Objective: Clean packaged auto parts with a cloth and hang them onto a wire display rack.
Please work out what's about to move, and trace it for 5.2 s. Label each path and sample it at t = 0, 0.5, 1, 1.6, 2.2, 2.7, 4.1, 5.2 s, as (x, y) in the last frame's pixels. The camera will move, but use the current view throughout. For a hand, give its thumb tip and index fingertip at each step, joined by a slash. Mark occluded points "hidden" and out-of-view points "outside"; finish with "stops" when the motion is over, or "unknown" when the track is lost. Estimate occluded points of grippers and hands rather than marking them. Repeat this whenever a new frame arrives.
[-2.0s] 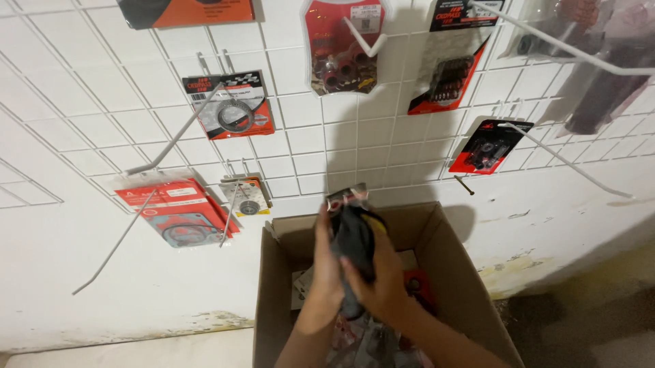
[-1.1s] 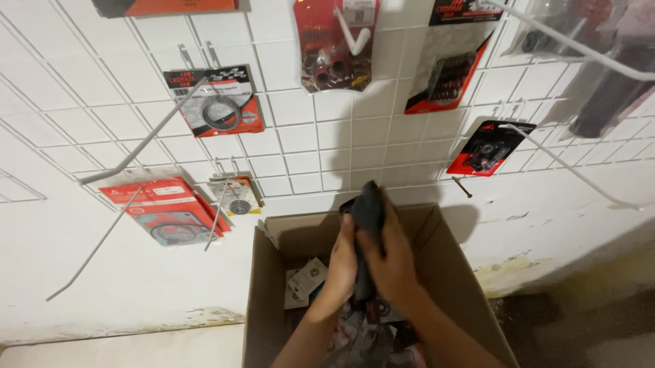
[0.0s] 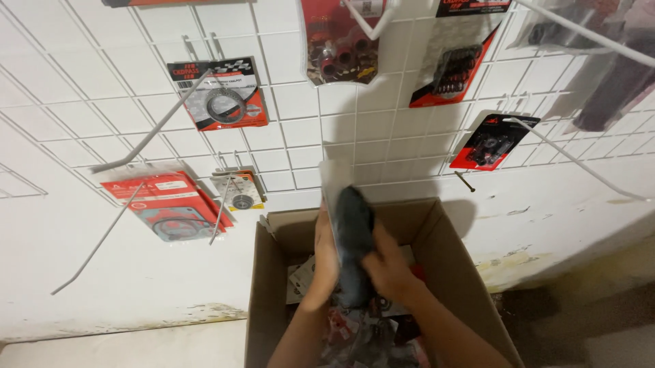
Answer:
black blister-packed auto part with white back: (334, 210) (330, 209) (348, 220) (359, 204) (357, 224) (367, 254) (335, 207) (357, 224)
gray and yellow cleaning cloth: (354, 237) (381, 222) (376, 232) (368, 246) (415, 219) (388, 213) (364, 225) (386, 229)
left hand: (329, 214)/(329, 191) (323, 225)/(331, 217) (336, 223)/(353, 213) (353, 246)/(347, 221) (353, 218)/(362, 198) (362, 253)/(369, 233) (334, 286)/(328, 258) (345, 230)/(364, 214)
right hand: (367, 258)/(363, 220) (392, 232)/(399, 201) (374, 222)/(375, 198) (362, 246)/(366, 223) (403, 209)/(419, 186) (384, 214)/(383, 198) (379, 248)/(360, 223) (381, 226)/(382, 206)

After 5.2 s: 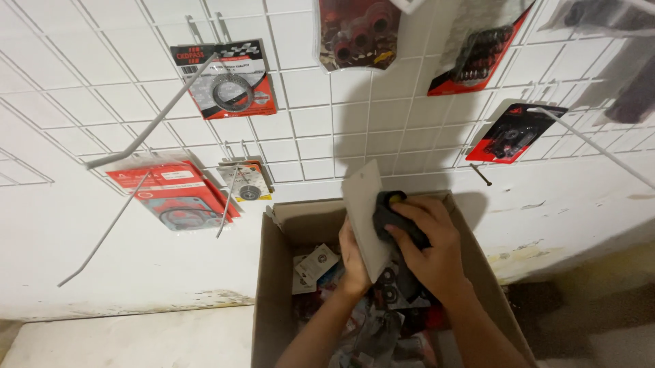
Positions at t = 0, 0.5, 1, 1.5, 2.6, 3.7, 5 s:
black blister-packed auto part with white back: (365, 220) (371, 204) (385, 205) (363, 225) (376, 235) (362, 220) (399, 218)
gray and yellow cleaning cloth: (397, 227) (371, 242) (381, 234) (405, 216) (422, 211) (384, 224) (369, 251)
left hand: (353, 225)/(372, 209) (342, 215)/(359, 205) (356, 215)/(376, 211) (341, 214)/(358, 206) (365, 247)/(373, 220) (374, 252)/(378, 222) (391, 259)/(395, 226)
right hand: (391, 224)/(393, 203) (366, 254)/(360, 237) (381, 256)/(380, 232) (403, 226)/(400, 211) (414, 215)/(415, 199) (390, 238)/(378, 224) (369, 273)/(349, 259)

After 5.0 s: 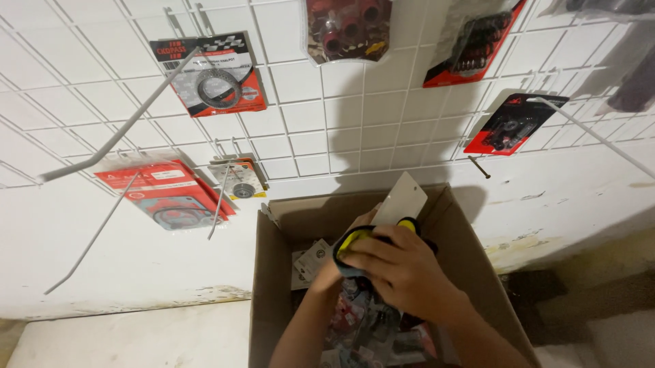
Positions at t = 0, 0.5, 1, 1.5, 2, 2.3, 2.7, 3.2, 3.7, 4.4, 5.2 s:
black blister-packed auto part with white back: (394, 213) (364, 214) (370, 230) (376, 239) (377, 209) (384, 207) (363, 203) (398, 228) (400, 236) (396, 237) (399, 231)
gray and yellow cleaning cloth: (363, 247) (382, 226) (423, 206) (417, 207) (393, 235) (433, 236) (455, 203) (428, 204) (406, 212) (403, 215) (423, 210)
left hand: (387, 254)/(390, 221) (378, 249)/(383, 216) (371, 259)/(378, 224) (374, 233)/(377, 203) (377, 210)/(365, 174) (371, 207)/(339, 170) (359, 198)/(363, 190) (374, 213)/(396, 204) (391, 213)/(398, 217) (383, 221)/(405, 245) (383, 216)/(403, 253)
right hand: (363, 270)/(342, 256) (392, 243)/(378, 231) (418, 209)/(412, 194) (406, 211)/(404, 194) (373, 243)/(388, 189) (400, 226)/(411, 185) (447, 189)/(478, 167) (414, 218)/(431, 204) (389, 236)/(400, 223) (392, 233)/(402, 227) (424, 218)/(426, 214)

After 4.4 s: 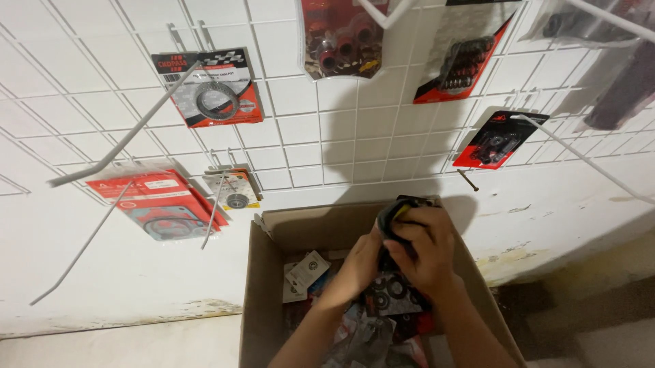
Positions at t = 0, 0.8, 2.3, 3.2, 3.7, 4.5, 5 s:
black blister-packed auto part with white back: (389, 243) (392, 237) (387, 235) (375, 227) (373, 228) (336, 210) (362, 211)
gray and yellow cleaning cloth: (395, 222) (414, 217) (420, 215) (403, 221) (403, 231) (364, 249) (370, 238)
left hand: (377, 228)/(397, 251) (376, 222)/(396, 259) (373, 222)/(397, 236) (371, 209)/(377, 204) (365, 190)/(367, 194) (312, 213)/(335, 186) (344, 205)/(346, 194)
right hand: (385, 240)/(395, 233) (416, 225)/(418, 221) (422, 213)/(428, 224) (399, 219)/(405, 236) (406, 216)/(404, 233) (348, 256)/(357, 270) (360, 240)/(371, 256)

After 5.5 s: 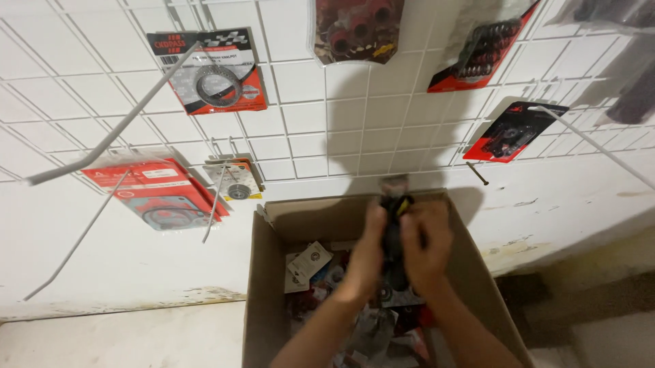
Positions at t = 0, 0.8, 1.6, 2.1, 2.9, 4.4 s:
black blister-packed auto part with white back: (394, 210) (375, 208) (369, 207) (359, 201) (346, 212) (355, 214)
gray and yellow cleaning cloth: (395, 227) (388, 214) (417, 212) (413, 195) (369, 195) (388, 186)
left hand: (379, 199)/(381, 189) (357, 193)/(366, 194) (378, 192)/(346, 180) (372, 194)/(339, 178) (325, 206)/(365, 210) (338, 216)/(342, 206)
right hand: (408, 214)/(406, 228) (387, 187)/(395, 210) (443, 174)/(421, 171) (405, 199)/(448, 171) (360, 227)/(361, 195) (379, 211)/(383, 192)

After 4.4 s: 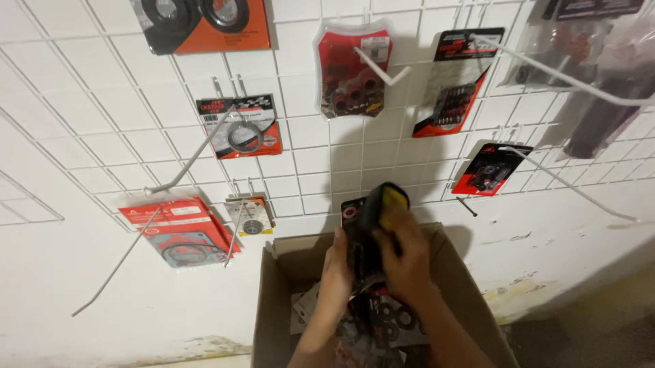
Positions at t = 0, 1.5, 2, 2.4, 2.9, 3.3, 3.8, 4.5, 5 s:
black blister-packed auto part with white back: (358, 243) (366, 251) (366, 246) (362, 258) (339, 222) (326, 236) (331, 236) (369, 245) (357, 241)
gray and yellow cleaning cloth: (385, 215) (377, 218) (384, 216) (370, 232) (355, 242) (365, 247) (367, 252) (379, 219) (371, 228)
left hand: (343, 244)/(346, 237) (345, 236)/(377, 250) (337, 234)/(377, 226) (340, 232)/(373, 234) (317, 227)/(346, 220) (300, 226)/(333, 203) (308, 226)/(359, 209) (358, 243)/(379, 232) (342, 242)/(361, 232)
right hand: (378, 236)/(381, 220) (375, 245)/(380, 223) (380, 240)/(384, 217) (358, 271)/(360, 251) (350, 277)/(353, 263) (352, 281)/(352, 259) (368, 290)/(362, 270) (376, 231)/(385, 195) (357, 259)/(363, 233)

